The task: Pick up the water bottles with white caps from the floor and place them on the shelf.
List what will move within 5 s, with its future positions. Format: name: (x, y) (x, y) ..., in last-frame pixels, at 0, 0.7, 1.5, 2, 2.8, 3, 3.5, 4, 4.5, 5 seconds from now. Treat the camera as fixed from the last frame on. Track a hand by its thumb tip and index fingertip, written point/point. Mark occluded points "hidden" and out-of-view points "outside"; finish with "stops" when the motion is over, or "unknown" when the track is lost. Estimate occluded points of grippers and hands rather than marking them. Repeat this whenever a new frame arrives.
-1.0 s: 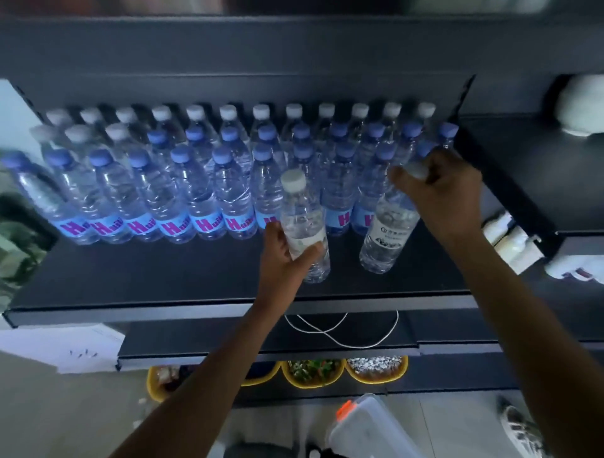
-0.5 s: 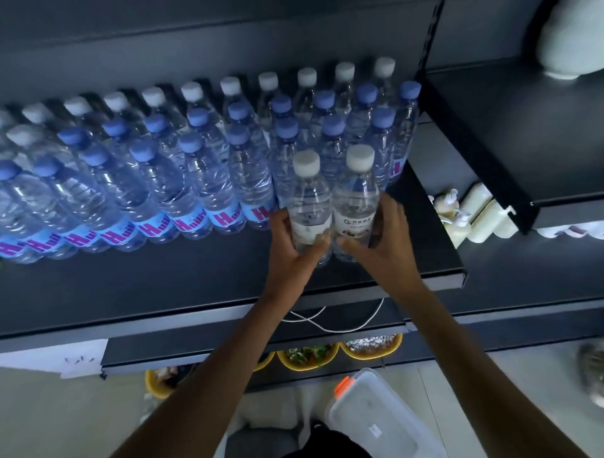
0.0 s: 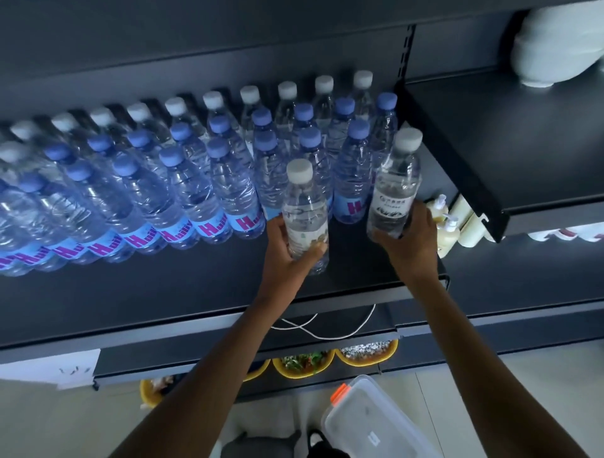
white-capped water bottle with gold-print label: (306, 219) (306, 222) (87, 273) outside outside stops
left hand: (321, 242)/(296, 219) (319, 255)/(297, 226) (118, 315)/(92, 300) outside outside outside outside outside outside outside
right hand: (370, 233)/(402, 207) (357, 247)/(362, 224) (119, 319)/(124, 285) outside/(27, 288) (8, 308)/(26, 281) (7, 309)/(22, 282) outside outside outside/(140, 453) (133, 452)/(149, 435)

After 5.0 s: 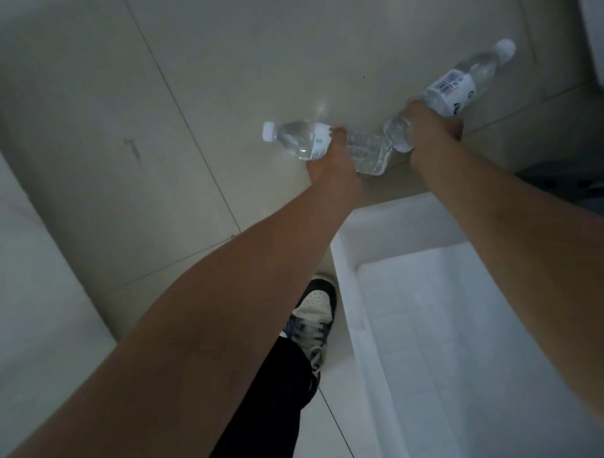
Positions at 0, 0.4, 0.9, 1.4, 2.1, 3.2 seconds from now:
white-capped water bottle with gold-print label: (328, 145) (370, 81) hidden hidden hidden hidden
white-capped water bottle with barcode label: (450, 94) (471, 42) hidden hidden hidden hidden
left hand: (355, 127)/(345, 139) (395, 110)/(358, 108) unknown
right hand: (404, 99)/(429, 111) (425, 118)/(440, 96) unknown

